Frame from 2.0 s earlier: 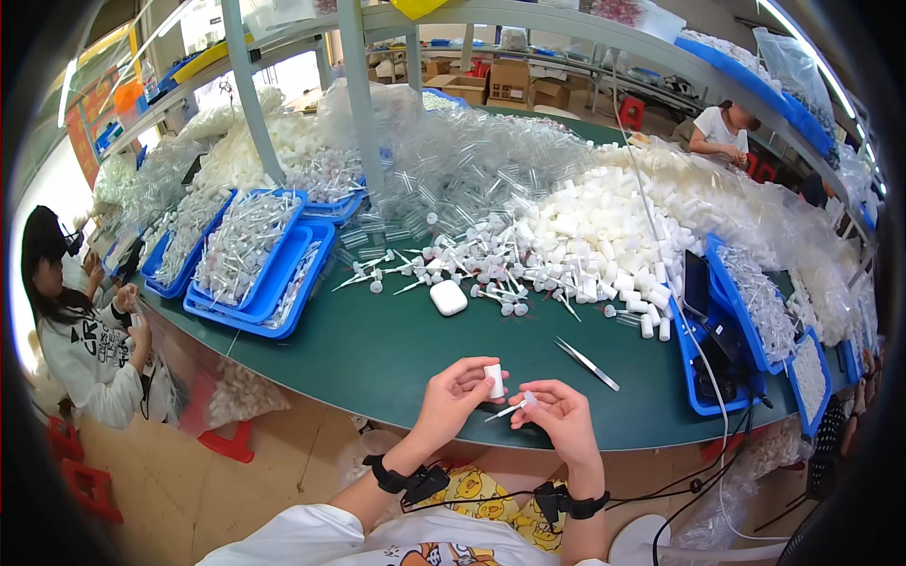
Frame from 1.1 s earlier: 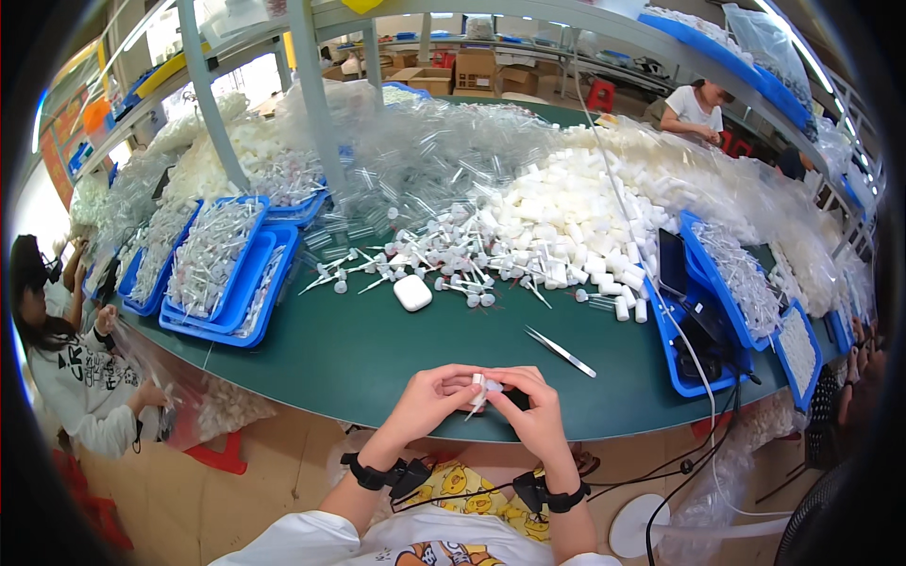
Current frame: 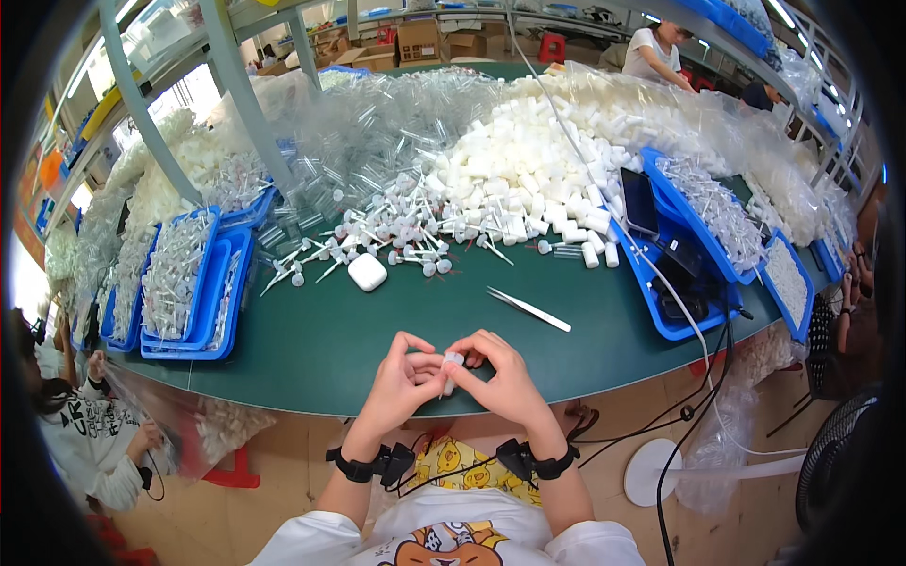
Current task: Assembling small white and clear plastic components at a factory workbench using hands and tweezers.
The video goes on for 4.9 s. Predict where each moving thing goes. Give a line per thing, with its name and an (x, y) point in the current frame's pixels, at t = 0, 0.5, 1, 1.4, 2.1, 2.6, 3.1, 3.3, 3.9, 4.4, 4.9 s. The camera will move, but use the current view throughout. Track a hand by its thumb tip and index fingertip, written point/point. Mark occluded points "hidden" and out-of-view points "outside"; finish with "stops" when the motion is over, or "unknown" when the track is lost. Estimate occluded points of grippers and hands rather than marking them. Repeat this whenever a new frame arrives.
white cylindrical plastic shell: (449, 381) (450, 371) (449, 359) (462, 370) (479, 347) (475, 355) (447, 309) (366, 288) (360, 190) (366, 183) (331, 246)
white stem with translucent cap and red thread: (453, 361) (456, 354) (456, 354) (467, 366) (496, 345) (492, 352) (460, 302) (365, 283) (356, 185) (365, 180) (342, 236)
left hand: (445, 373)/(426, 351) (445, 365)/(426, 354) (449, 365)/(444, 358) (455, 373)/(448, 370) (451, 365)/(454, 346) (454, 369)/(452, 353) (453, 363)/(448, 349) (451, 366)/(451, 354) (466, 377)/(468, 368) (464, 374)/(467, 367) (380, 338)/(404, 320)
right hand: (450, 368)/(456, 354) (467, 360)/(455, 345) (463, 365)/(458, 345) (447, 391)/(447, 347) (465, 361)/(464, 345) (462, 365)/(461, 349) (437, 323)/(445, 306) (366, 307)/(375, 288) (356, 205)/(370, 190) (362, 194)/(373, 185) (319, 263)/(325, 246)

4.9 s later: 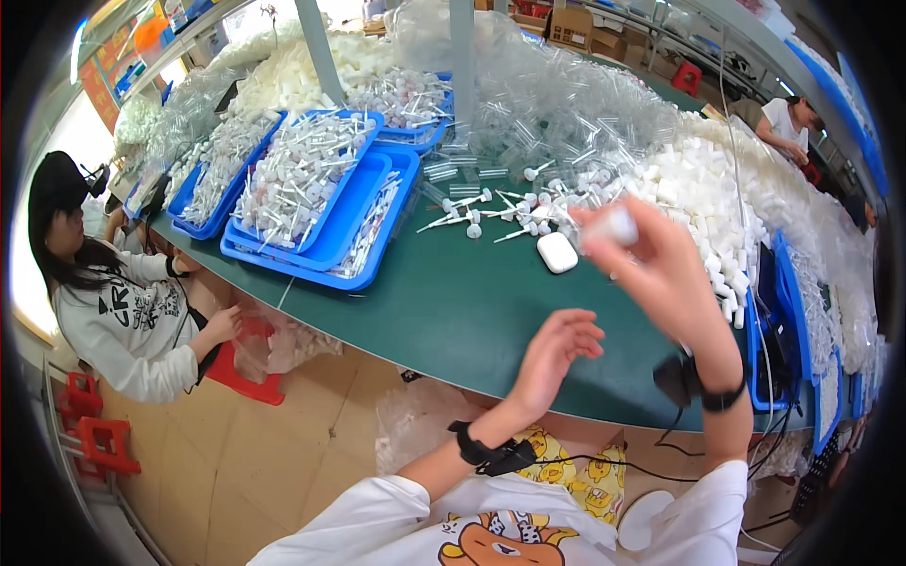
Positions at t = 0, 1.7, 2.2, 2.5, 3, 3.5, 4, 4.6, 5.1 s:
white cylindrical plastic shell: (606, 231) (615, 466) (610, 459) (608, 466) (612, 463) (611, 459) (601, 461) (585, 458) (571, 468)
white stem with translucent cap and red thread: (624, 226) (640, 468) (634, 462) (629, 471) (633, 464) (630, 461) (611, 468) (593, 460) (581, 453)
left hand: (569, 328)/(592, 316) (595, 477)/(609, 451) (595, 467)/(611, 444) (599, 471)/(611, 456) (599, 467)/(611, 452) (602, 471)/(612, 445) (595, 467)/(596, 455) (596, 459)/(578, 460) (574, 438)/(570, 480)
right hand: (592, 243)/(588, 225) (596, 484)/(612, 451) (599, 473)/(621, 450) (598, 477)/(627, 461) (606, 483)/(629, 451) (604, 467)/(623, 446) (594, 470)/(611, 454) (585, 469)/(597, 442) (587, 447)/(545, 457)

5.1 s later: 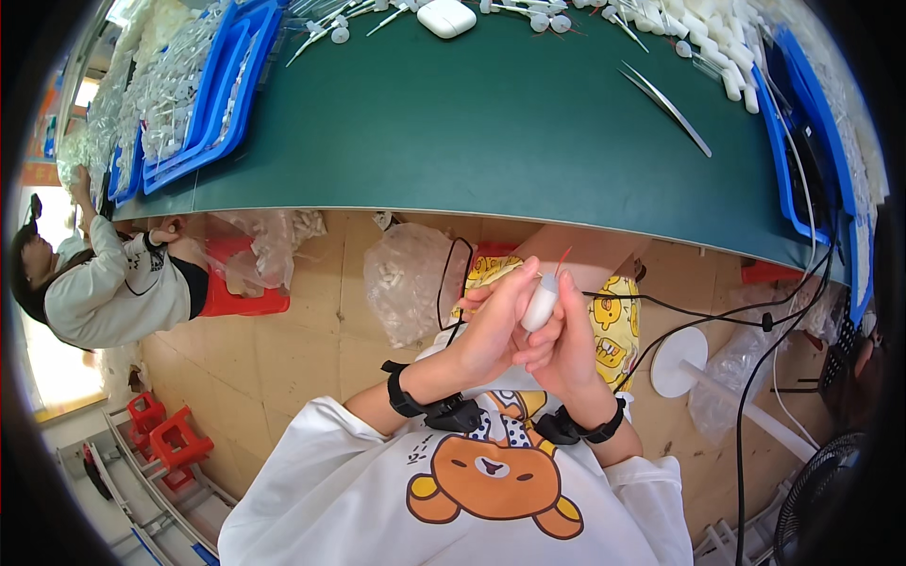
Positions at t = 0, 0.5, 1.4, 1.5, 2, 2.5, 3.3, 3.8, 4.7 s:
white cylindrical plastic shell: (538, 307) (532, 304) (537, 290) (540, 286) (533, 270) (529, 258) (526, 248) (528, 254) (494, 276)
white stem with translucent cap and red thread: (549, 283) (547, 276) (542, 263) (547, 261) (535, 254) (530, 243) (527, 233) (530, 239) (495, 246)
left hand: (530, 260)/(538, 327) (540, 256)/(541, 315) (528, 253)/(550, 291) (525, 250)/(563, 281) (537, 266)/(552, 266) (538, 259)/(549, 263) (529, 243)/(551, 250) (527, 243)/(548, 254) (488, 282)/(505, 249)
right hand: (558, 273)/(502, 293) (537, 270)/(489, 292) (564, 261)/(538, 292) (581, 253)/(542, 274) (585, 259)/(530, 249) (534, 274)/(524, 251) (507, 267)/(512, 242) (508, 269)/(517, 246) (604, 270)/(552, 269)

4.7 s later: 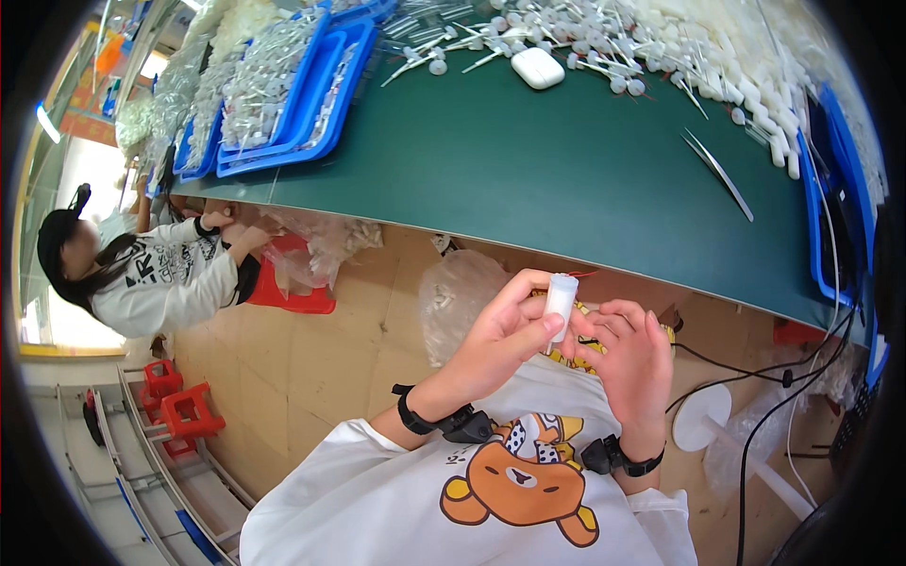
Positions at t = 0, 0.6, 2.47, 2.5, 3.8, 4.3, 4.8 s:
white stem with translucent cap and red thread: (563, 282) (547, 294) hidden hidden hidden hidden hidden
left hand: (555, 311)/(570, 285) (545, 339)/(545, 281) (528, 394)/(543, 326) (520, 395)/(531, 330) (534, 393)/(604, 351) (505, 368)/(562, 325) (504, 352)/(552, 308)
right hand: (650, 313)/(606, 307) (632, 322)/(598, 325) (497, 392)/(499, 328) (497, 392)/(499, 328) (560, 373)/(520, 373) (642, 300)/(602, 306) (642, 290)/(606, 296)

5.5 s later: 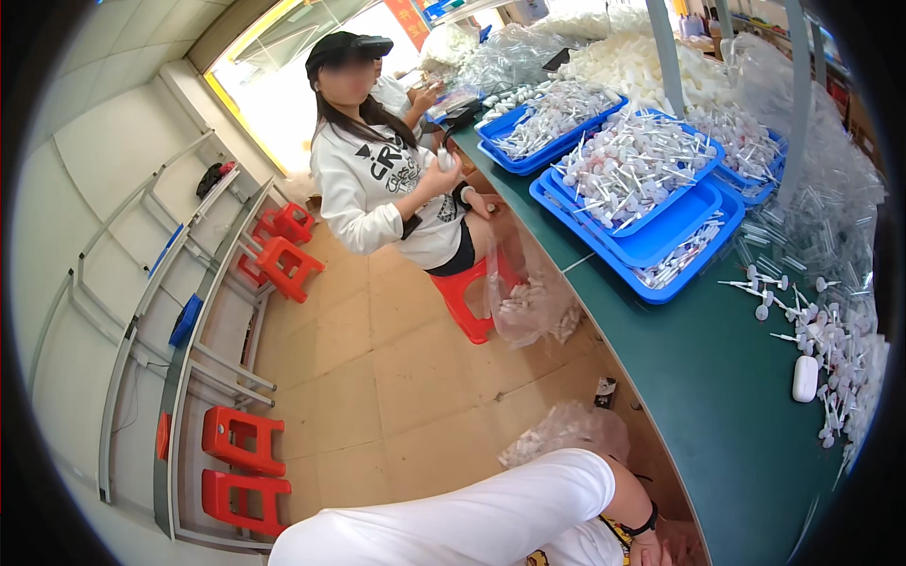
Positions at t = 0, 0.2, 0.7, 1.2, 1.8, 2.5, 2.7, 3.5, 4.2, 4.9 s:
right hand: outside/(653, 552) outside/(651, 552) (665, 564)/(652, 547) outside/(638, 553) outside/(639, 554) (644, 545)/(651, 532) (692, 534)/(683, 530) (597, 565)/(638, 519) (706, 546)/(748, 515) (754, 512)/(800, 482)

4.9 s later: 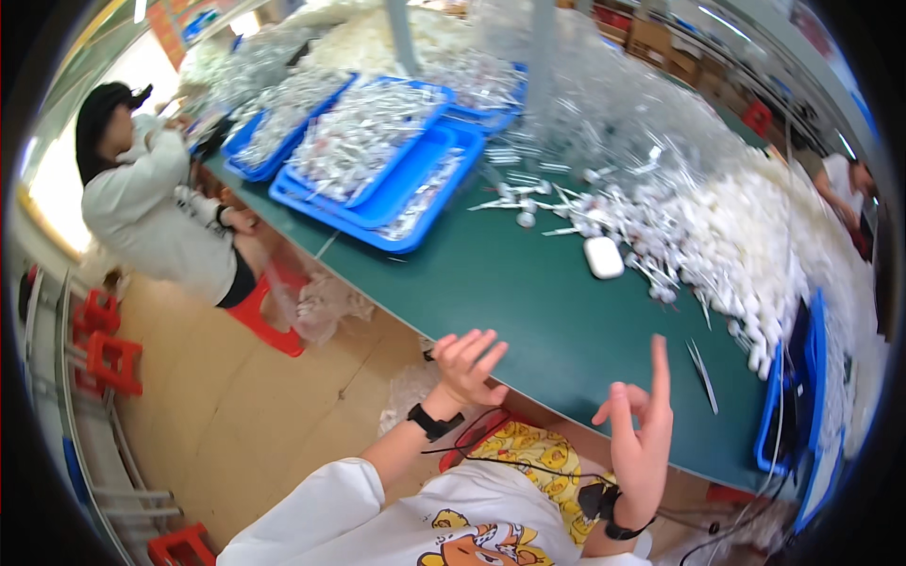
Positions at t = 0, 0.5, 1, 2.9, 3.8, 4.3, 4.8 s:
white stem with translucent cap and red thread: hidden hidden (662, 293) (649, 497) (654, 452) (737, 335) (720, 310)
right hand: (618, 390)/(657, 345) (681, 303)/(685, 285) (656, 299)/(671, 295) (677, 490)/(699, 482) (668, 469)/(685, 418) (744, 309)/(738, 319) (722, 289)/(725, 297)

